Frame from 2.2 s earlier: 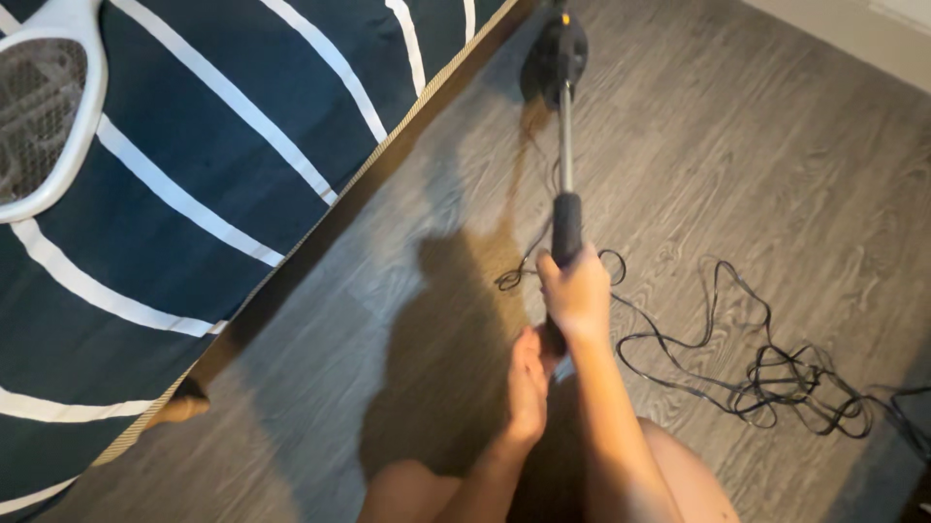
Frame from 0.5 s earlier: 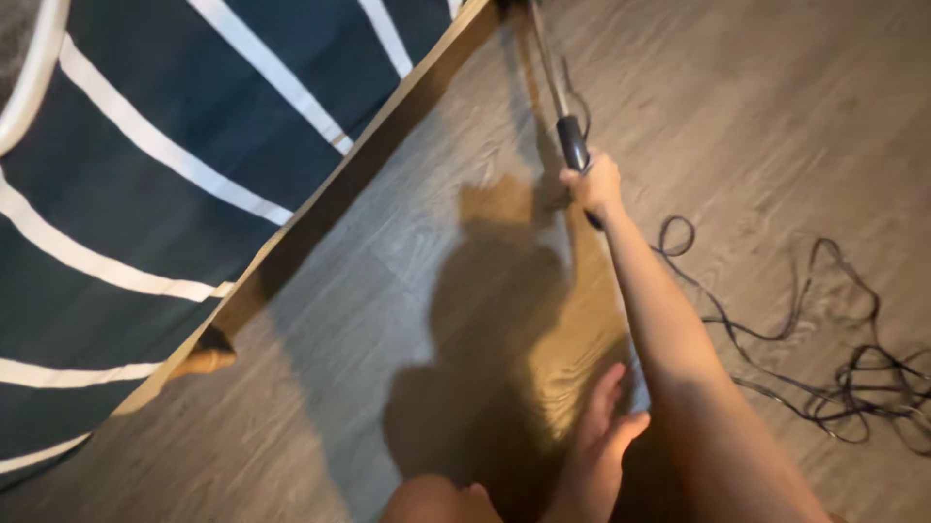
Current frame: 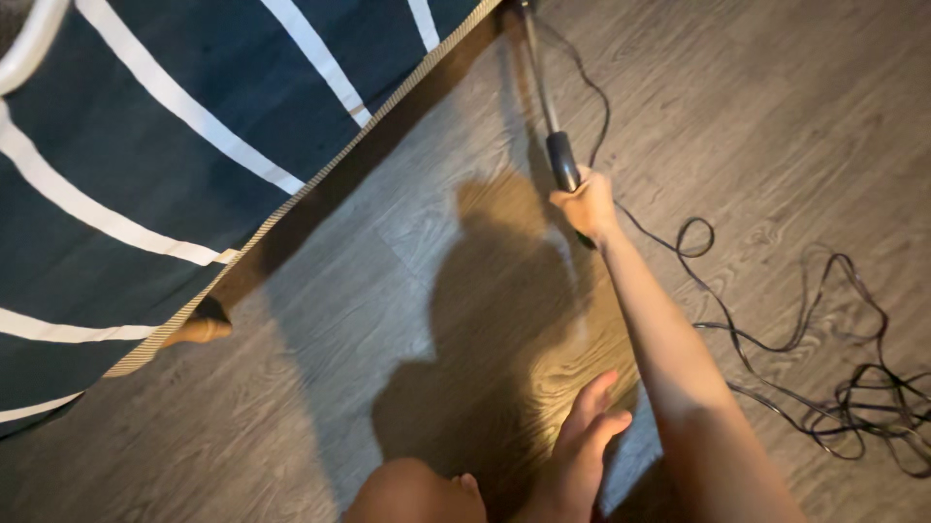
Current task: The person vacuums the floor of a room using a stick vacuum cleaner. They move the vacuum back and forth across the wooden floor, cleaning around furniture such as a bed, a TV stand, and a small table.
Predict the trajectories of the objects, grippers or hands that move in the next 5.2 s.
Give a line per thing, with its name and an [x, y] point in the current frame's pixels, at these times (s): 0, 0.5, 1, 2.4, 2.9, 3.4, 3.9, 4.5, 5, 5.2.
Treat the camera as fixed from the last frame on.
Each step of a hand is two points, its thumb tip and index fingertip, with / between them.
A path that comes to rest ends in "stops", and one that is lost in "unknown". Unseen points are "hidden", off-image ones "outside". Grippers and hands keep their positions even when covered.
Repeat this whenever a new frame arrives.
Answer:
black corded stick vacuum cleaner: [537, 65] [491, 98] [418, 184] outside outside outside hidden hidden outside hidden
left hand: [620, 416]/[618, 375] [591, 404]/[581, 362] [541, 296]/[521, 286] outside outside outside unknown
right hand: [555, 192]/[565, 184] [530, 204]/[535, 197] [518, 306]/[521, 299] unknown

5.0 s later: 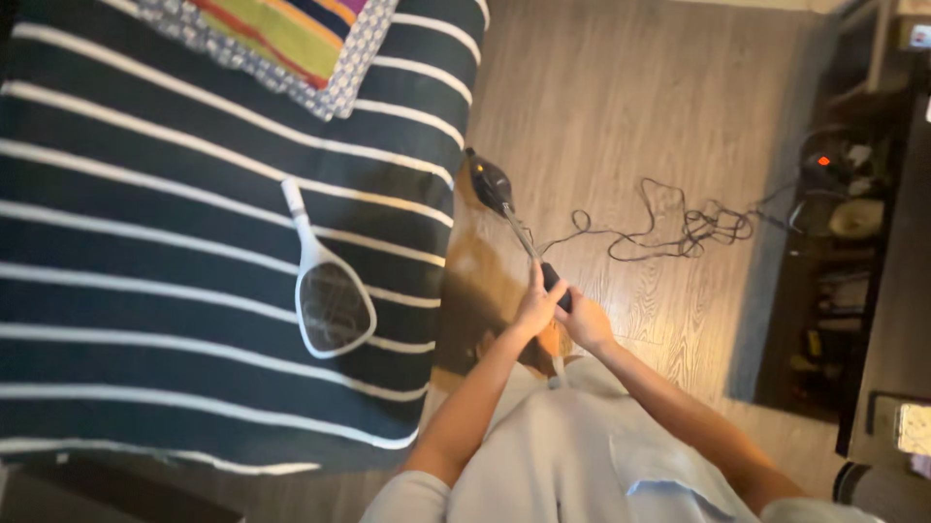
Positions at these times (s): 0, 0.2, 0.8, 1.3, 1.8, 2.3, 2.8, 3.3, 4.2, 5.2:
black corded stick vacuum cleaner: [514, 221] [545, 231] [600, 316] [581, 220] [620, 133] [654, 83] [622, 187] [607, 218] [666, 167] [590, 235]
left hand: [565, 284]/[533, 260] [604, 312]/[570, 275] [620, 451]/[640, 402] [579, 315]/[587, 288] [613, 210]/[613, 181] [627, 157]/[636, 137] [544, 252]/[577, 259] [515, 272]/[549, 281] [584, 219]/[617, 213] [544, 282]/[551, 272]
right hand: [550, 306]/[567, 291] [581, 329]/[599, 320] [613, 456]/[627, 468] [548, 315]/[557, 324] [584, 218]/[597, 230] [600, 168]/[612, 185] [533, 258]/[527, 279] [499, 281]/[493, 289] [575, 201]/[567, 226] [508, 287]/[510, 289]

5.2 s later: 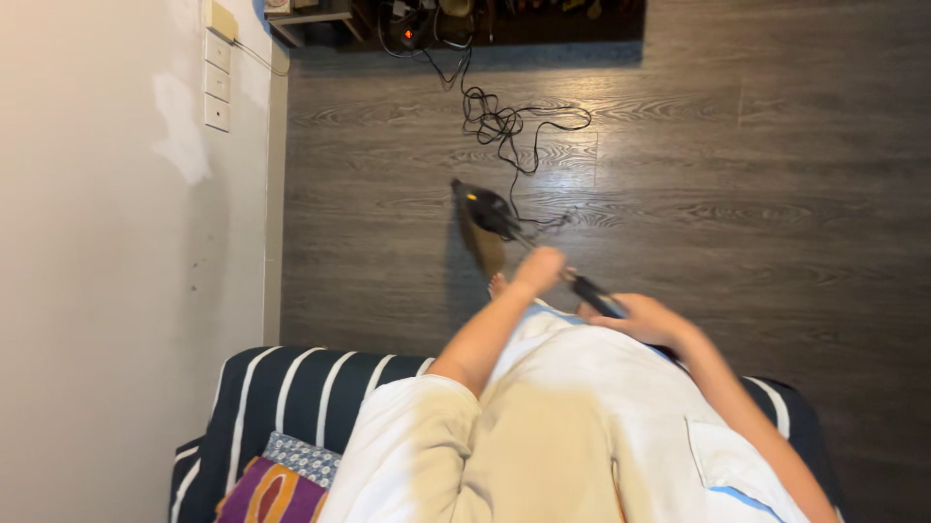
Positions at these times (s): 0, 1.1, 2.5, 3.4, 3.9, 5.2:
black corded stick vacuum cleaner: [521, 240] [535, 181] [549, 114] [451, 215] [446, 317] [415, 198]
left hand: [572, 272]/[559, 266] [576, 215]/[567, 199] [572, 182]/[566, 167] [458, 261]/[469, 253] [416, 351]/[433, 359] [378, 227]/[404, 221]
right hand: [595, 324]/[594, 318] [594, 267]/[612, 261] [544, 205]/[559, 216] [427, 335]/[431, 344] [320, 440]/[350, 435] [308, 235]/[316, 252]

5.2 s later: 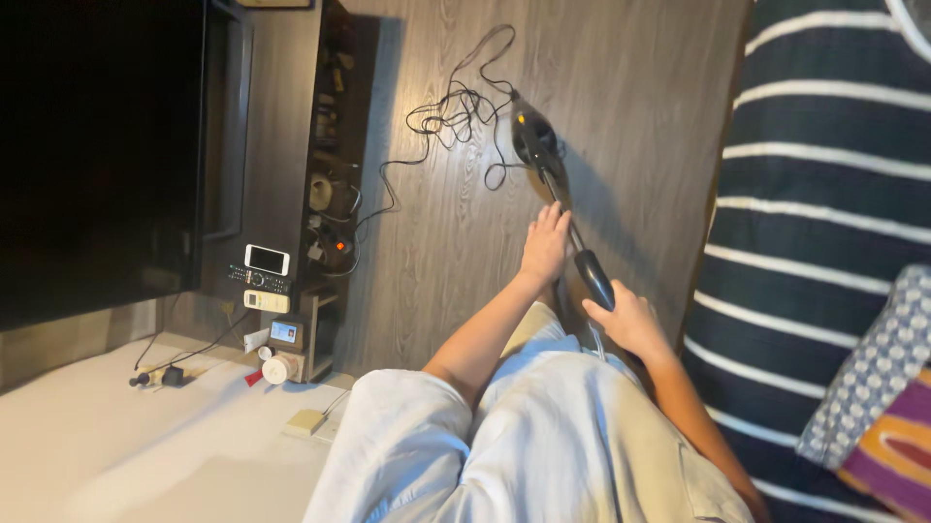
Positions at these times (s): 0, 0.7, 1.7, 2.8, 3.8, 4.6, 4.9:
black corded stick vacuum cleaner: [551, 185] [590, 336] [534, 194] [651, 112] [669, 2] outside outside
left hand: [569, 245]/[568, 211] [608, 412]/[616, 370] [577, 288]/[570, 297] [664, 219]/[638, 178] [770, 95]/[721, 89] outside outside
right hand: [587, 304]/[605, 303] [602, 479]/[609, 490] [534, 327]/[538, 322] [626, 235]/[639, 243] [729, 127]/[736, 123] outside outside

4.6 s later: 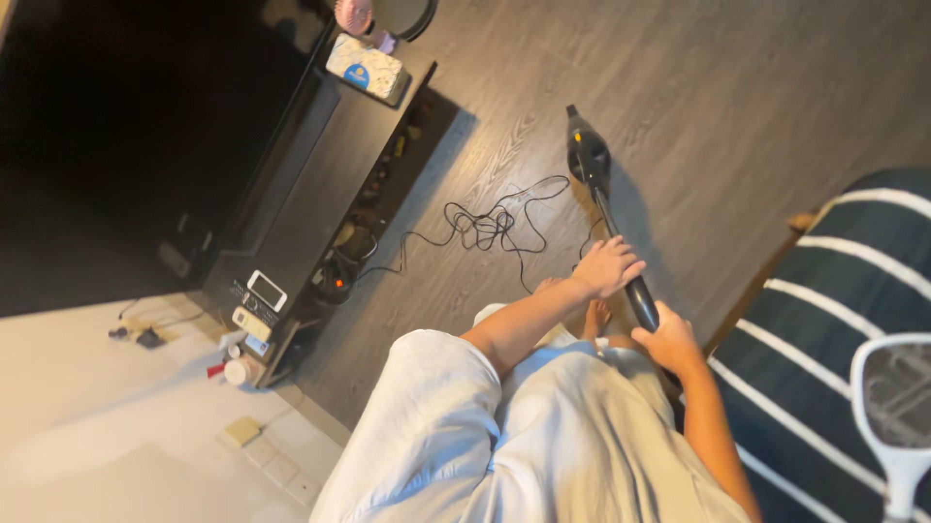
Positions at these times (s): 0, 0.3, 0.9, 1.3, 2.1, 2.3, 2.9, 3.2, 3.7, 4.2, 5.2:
black corded stick vacuum cleaner: [602, 203] [604, 225] [518, 253] [455, 241] [464, 184] [477, 166] [481, 86] [483, 55] [488, 7] outside outside
left hand: [641, 270]/[635, 264] [676, 284]/[666, 283] [587, 277]/[581, 273] [528, 251]/[494, 250] [558, 234]/[534, 220] [566, 232]/[552, 216] [560, 144]/[546, 127] [559, 107]/[549, 104] [554, 58]/[555, 45] [542, 11]/[547, 28] outside
right hand: [635, 330]/[646, 312] [697, 350]/[698, 329] [632, 321]/[625, 302] [553, 291]/[552, 273] [559, 260]/[561, 246] [572, 262]/[579, 245] [550, 176]/[563, 164] [562, 139]/[572, 128] [581, 59]/[584, 43] outside outside

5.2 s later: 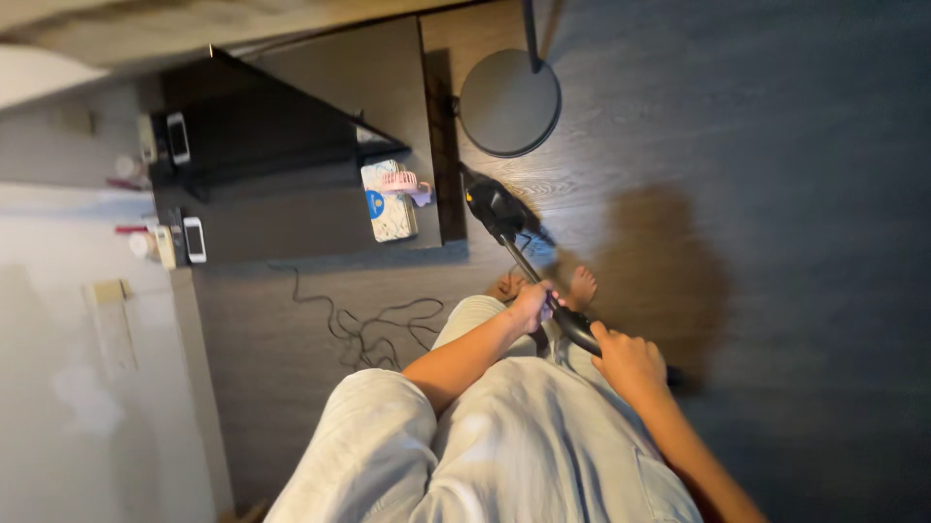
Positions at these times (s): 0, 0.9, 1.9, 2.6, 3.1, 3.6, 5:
black corded stick vacuum cleaner: [512, 248] [495, 179] [468, 121] [477, 147] [511, 193] [531, 238] [613, 162]
left hand: [552, 280]/[555, 286] [544, 211]/[541, 214] [520, 148]/[523, 153] [531, 161]/[535, 166] [573, 200]/[580, 206] [593, 234]/[606, 241] [685, 176]/[695, 194]
right hand: [592, 359]/[600, 335] [581, 270]/[588, 249] [544, 200]/[550, 177] [577, 200]/[571, 177] [642, 244]/[633, 219] [679, 274]/[662, 248] [752, 266]/[761, 237]

